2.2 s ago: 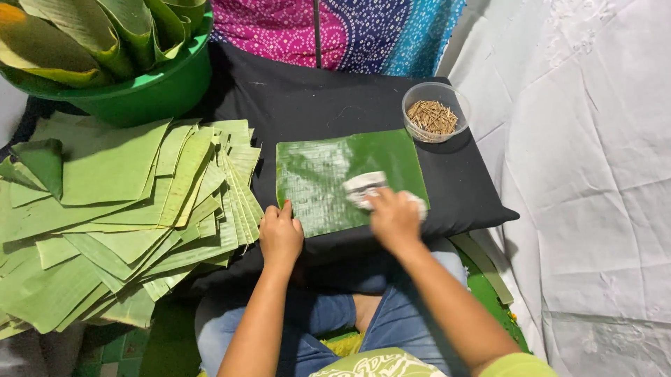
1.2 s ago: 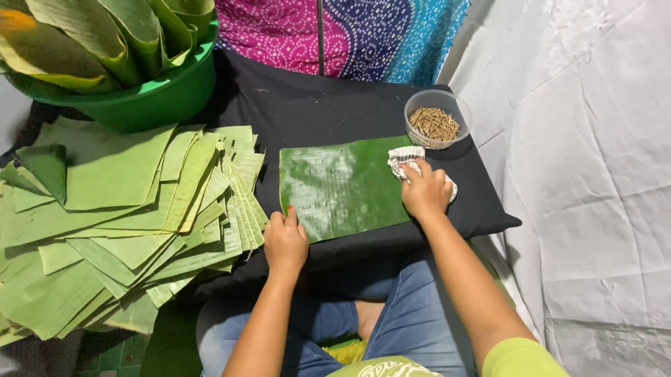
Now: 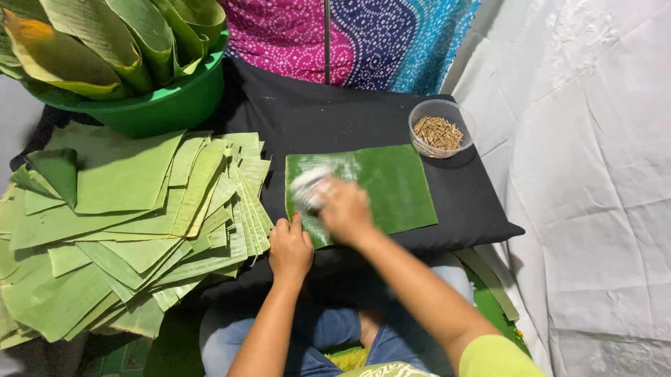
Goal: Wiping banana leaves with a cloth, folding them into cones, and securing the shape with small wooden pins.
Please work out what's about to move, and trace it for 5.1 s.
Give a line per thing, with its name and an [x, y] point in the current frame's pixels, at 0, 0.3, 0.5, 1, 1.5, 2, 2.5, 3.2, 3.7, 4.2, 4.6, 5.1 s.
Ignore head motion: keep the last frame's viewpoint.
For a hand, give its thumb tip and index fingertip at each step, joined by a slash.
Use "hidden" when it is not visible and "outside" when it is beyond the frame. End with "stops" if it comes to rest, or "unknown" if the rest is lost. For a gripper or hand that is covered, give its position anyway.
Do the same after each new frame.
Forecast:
green banana leaf sheet: [362, 193] [362, 193] [362, 193] [362, 193] [362, 193] [362, 193] [367, 197] [361, 185] [376, 208] [364, 212] [360, 207] [366, 200]
white checkered cloth: [315, 190] [351, 203] [409, 194] [330, 198] [418, 169] [447, 175] [471, 189] [477, 203] stops
left hand: [300, 233]/[299, 219] [302, 234]/[298, 218] [300, 233]/[298, 216] [305, 233]/[301, 216] [301, 233]/[299, 216] [302, 234]/[298, 218] [296, 250]/[302, 224] [301, 208]/[304, 210] [280, 185]/[289, 188] [281, 183]/[285, 181] [290, 201]/[284, 171] [306, 218]/[305, 191]
right hand: [324, 205]/[317, 195] [349, 221]/[338, 207] [404, 213]/[396, 198] [333, 214]/[319, 201] [409, 182]/[404, 169] [451, 192]/[444, 178] [463, 199]/[455, 182] [438, 214]/[430, 206] [464, 170]/[459, 180] [432, 196]/[431, 186] stops

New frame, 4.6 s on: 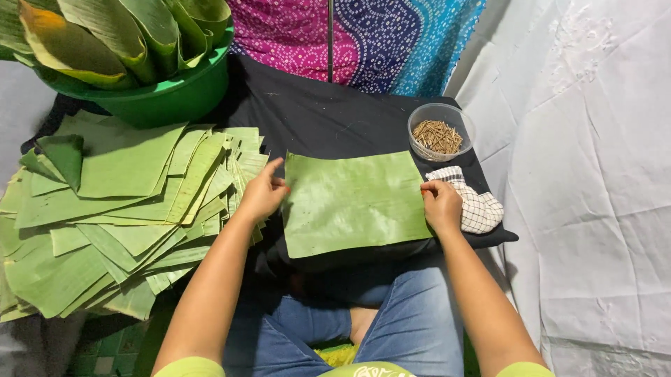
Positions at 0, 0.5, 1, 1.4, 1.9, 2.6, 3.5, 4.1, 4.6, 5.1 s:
green banana leaf sheet: [354, 203] [360, 197] [355, 198] [355, 196] [359, 197] [348, 201] [343, 190] [338, 174] [339, 200] [340, 186]
left hand: [285, 192]/[281, 163] [300, 210]/[301, 184] [293, 219]/[272, 185] [293, 209]/[285, 187] [323, 223]/[304, 204] [337, 228]/[320, 201] [339, 243]/[347, 236] [288, 172]/[285, 164] [329, 265]/[336, 255] [311, 163]/[310, 170]
right hand: [426, 194]/[423, 189] [428, 192]/[424, 187] [427, 192]/[422, 188] [426, 191]/[421, 188] [419, 195]/[415, 191] [369, 179]/[369, 171] [343, 181]/[347, 176] [360, 196]/[359, 184] [364, 199]/[359, 189] [363, 204]/[359, 192]

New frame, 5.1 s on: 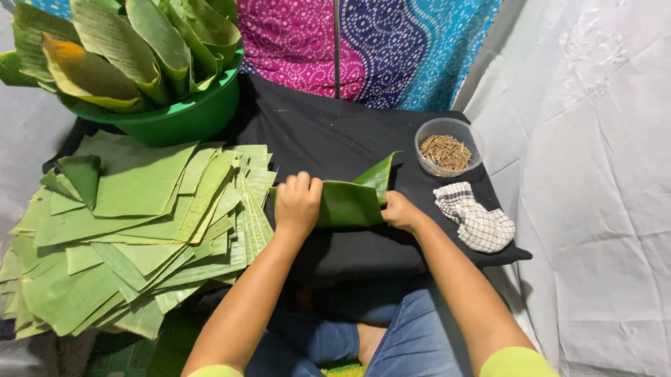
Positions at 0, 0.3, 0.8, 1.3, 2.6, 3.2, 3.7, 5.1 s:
green banana leaf sheet: [344, 201] [348, 196] [362, 205] [363, 204] [368, 213] [362, 201] [356, 178] [357, 156]
left hand: [314, 180]/[313, 188] [336, 235]/[330, 185] [339, 236]/[346, 173] [361, 253]/[370, 172] [336, 234]/[335, 236] [334, 213]/[330, 234] [335, 200]/[341, 217] [333, 184]/[334, 177]
right hand: [368, 219]/[364, 207] [366, 215]/[363, 203] [354, 215]/[383, 224] [361, 219]/[360, 207] [389, 230]/[390, 222] [388, 222]/[384, 220] [409, 176]/[398, 171] [347, 211]/[357, 203]

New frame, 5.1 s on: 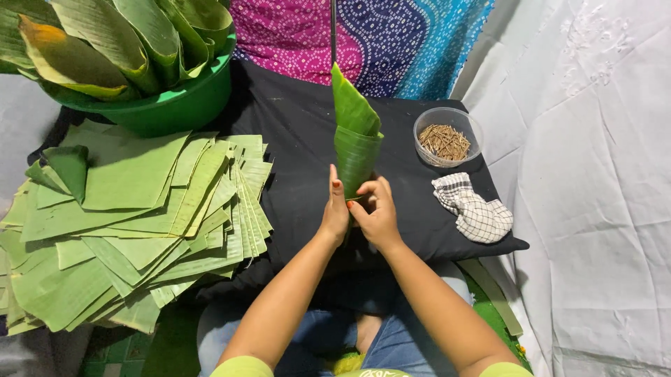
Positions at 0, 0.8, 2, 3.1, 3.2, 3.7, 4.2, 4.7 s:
green banana leaf sheet: [355, 147] [360, 151] [343, 157] [344, 156] [345, 156] [339, 155] [346, 158] [348, 157]
left hand: [332, 176]/[332, 168] [353, 204]/[361, 195] [345, 205]/[351, 192] [343, 203]/[350, 190] [344, 203]/[351, 190] [340, 202]/[349, 189] [343, 201]/[351, 192] [345, 200]/[353, 191]
right hand: [346, 202]/[356, 194] [360, 197]/[381, 173] [424, 148]/[425, 149] [424, 150]/[430, 150] [424, 151]/[431, 151] [422, 152]/[429, 152] [429, 144]/[431, 148] [435, 135]/[430, 125]

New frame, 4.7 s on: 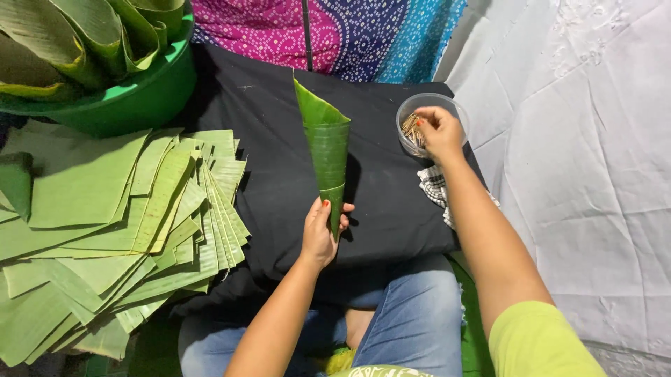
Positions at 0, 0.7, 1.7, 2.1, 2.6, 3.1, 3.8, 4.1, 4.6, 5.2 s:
green banana leaf sheet: [327, 152] [322, 150] [322, 150] [326, 149] [331, 149] [332, 149] [340, 149] stops
small wooden pin: [418, 118] [338, 194] [335, 196] [336, 197] [342, 197] stops
left hand: [326, 200]/[334, 188] [320, 196]/[331, 187] [320, 196]/[313, 174] [326, 197]/[317, 175] [326, 196]/[321, 172] [328, 197]/[321, 173] [331, 196]/[327, 172] stops
right hand: [421, 124]/[416, 113] [342, 193]/[347, 196] [338, 195]/[342, 199] [338, 196]/[342, 199] [340, 197]/[343, 198] [344, 197]/[346, 198] [342, 199]/[343, 198] [340, 198]/[343, 198] [342, 198]/[344, 197] [346, 194]/[348, 196]

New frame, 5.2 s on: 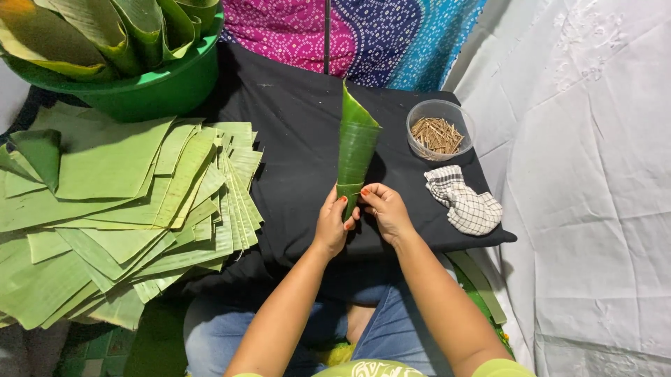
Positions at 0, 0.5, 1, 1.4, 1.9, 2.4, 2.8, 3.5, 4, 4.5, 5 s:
green banana leaf sheet: [355, 149] [358, 149] [360, 149] [361, 150] [360, 149] [363, 150] [365, 150] [379, 150] [345, 186] [359, 138] [308, 117]
small wooden pin: [358, 194] [358, 193] [357, 193] [356, 193] [355, 193] [354, 194] [353, 194] [358, 201] [333, 188] [306, 174] [277, 159]
left hand: [344, 196]/[341, 172] [345, 198]/[344, 174] [346, 197]/[348, 176] [347, 199]/[350, 177] [347, 198]/[348, 177] [347, 199]/[349, 177] [349, 198]/[350, 175] [370, 218]/[367, 195] [366, 200]/[360, 187] [320, 197]/[312, 178] [255, 186]/[263, 180]
right hand: [358, 191]/[360, 193] [359, 191]/[360, 195] [358, 192]/[361, 196] [356, 191]/[359, 196] [354, 190]/[358, 195] [353, 192]/[358, 197] [357, 191]/[359, 199] [374, 165]/[408, 131] [346, 224]/[377, 181] [343, 179]/[386, 143] [324, 120]/[332, 114]

